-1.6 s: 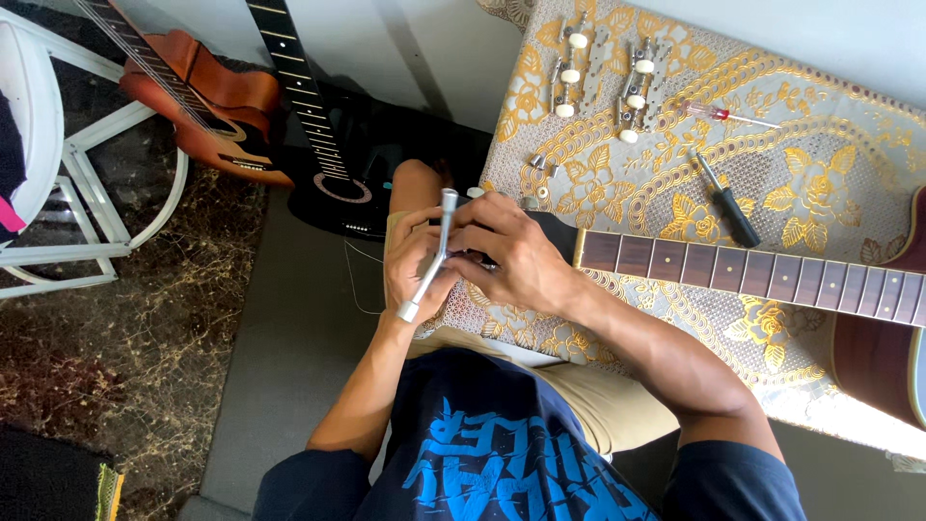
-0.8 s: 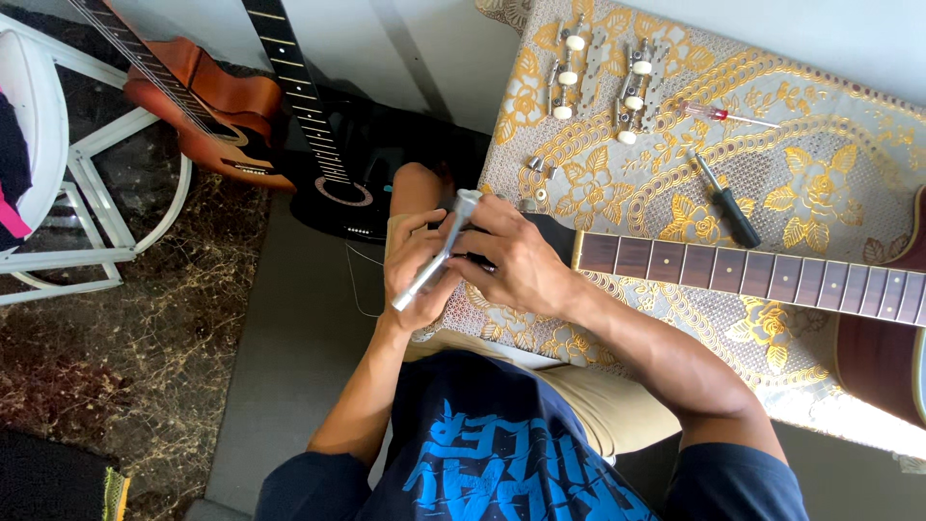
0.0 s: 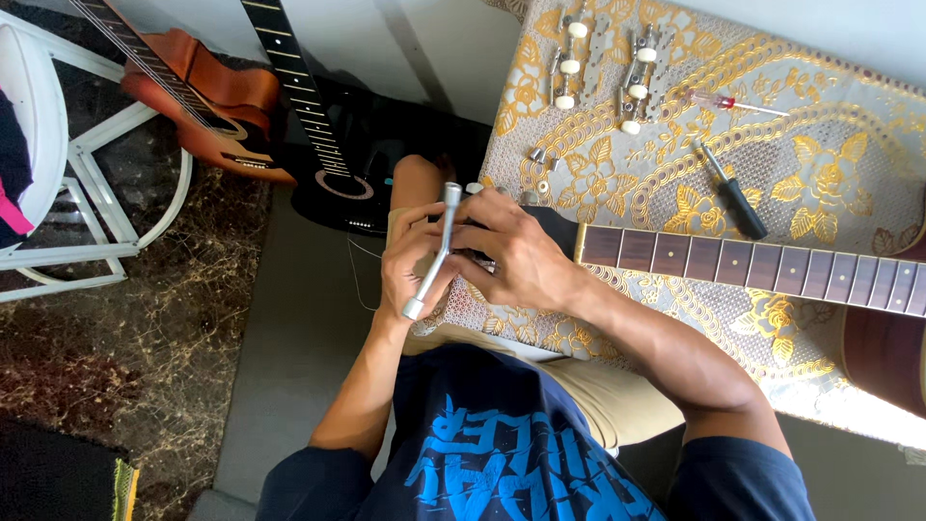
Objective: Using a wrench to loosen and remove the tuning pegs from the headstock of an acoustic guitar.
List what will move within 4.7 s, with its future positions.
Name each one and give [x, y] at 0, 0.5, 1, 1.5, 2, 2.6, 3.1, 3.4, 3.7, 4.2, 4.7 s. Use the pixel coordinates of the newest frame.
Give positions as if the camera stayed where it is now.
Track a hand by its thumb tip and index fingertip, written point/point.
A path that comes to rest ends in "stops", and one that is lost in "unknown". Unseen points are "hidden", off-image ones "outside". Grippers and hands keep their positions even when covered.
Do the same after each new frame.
silver Y-shaped socket wrench: [443, 252] [441, 252] [459, 229] [654, 186] [723, 170] [715, 174] [708, 180] [680, 206] [647, 214] [489, 249] [485, 248]
chrome tuning peg: hidden hidden hidden [465, 269] [466, 264] [543, 198] [571, 171] [562, 167] stops
left hand: [466, 256]/[460, 255] [477, 256]/[457, 239] [473, 265]/[460, 252] [472, 254]/[470, 249] [475, 253]/[468, 246] [553, 199]/[552, 185] [588, 183]/[585, 174] [540, 198]/[548, 191] [474, 237]/[491, 227] [466, 239]/[480, 224] [488, 262]/[484, 244]
right hand: [446, 256]/[450, 250] [442, 260]/[443, 242] [453, 251]/[448, 243] [627, 211]/[612, 212] [707, 192]/[686, 194] [692, 199]/[679, 201] [681, 205]/[675, 199] [642, 221]/[644, 213] [611, 228]/[613, 217] [488, 255]/[486, 247] [491, 255]/[480, 248]

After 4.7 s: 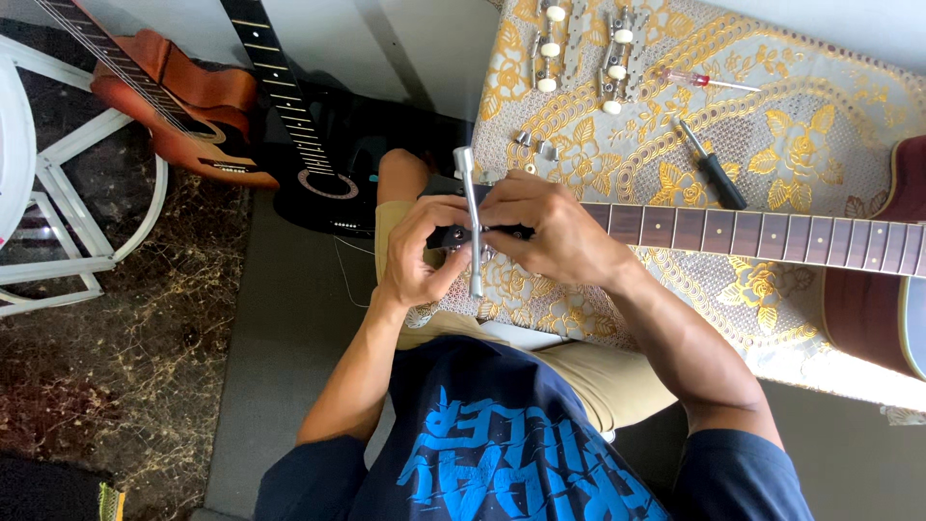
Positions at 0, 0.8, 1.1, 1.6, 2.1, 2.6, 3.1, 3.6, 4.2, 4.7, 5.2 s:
left hand: [478, 242]/[473, 225] [494, 240]/[482, 227] [491, 237]/[480, 229] [489, 240]/[472, 235] [480, 235]/[480, 233] [488, 237]/[476, 236] [487, 235]/[473, 235] [489, 236]/[489, 225] [502, 241]/[475, 231] [496, 240]/[480, 232] [494, 244]/[485, 229]
right hand: [482, 234]/[470, 227] [500, 220]/[471, 226] [507, 222]/[475, 233] [475, 243]/[458, 241] [474, 239]/[461, 238] [489, 241]/[467, 216] [469, 235]/[474, 229] stops

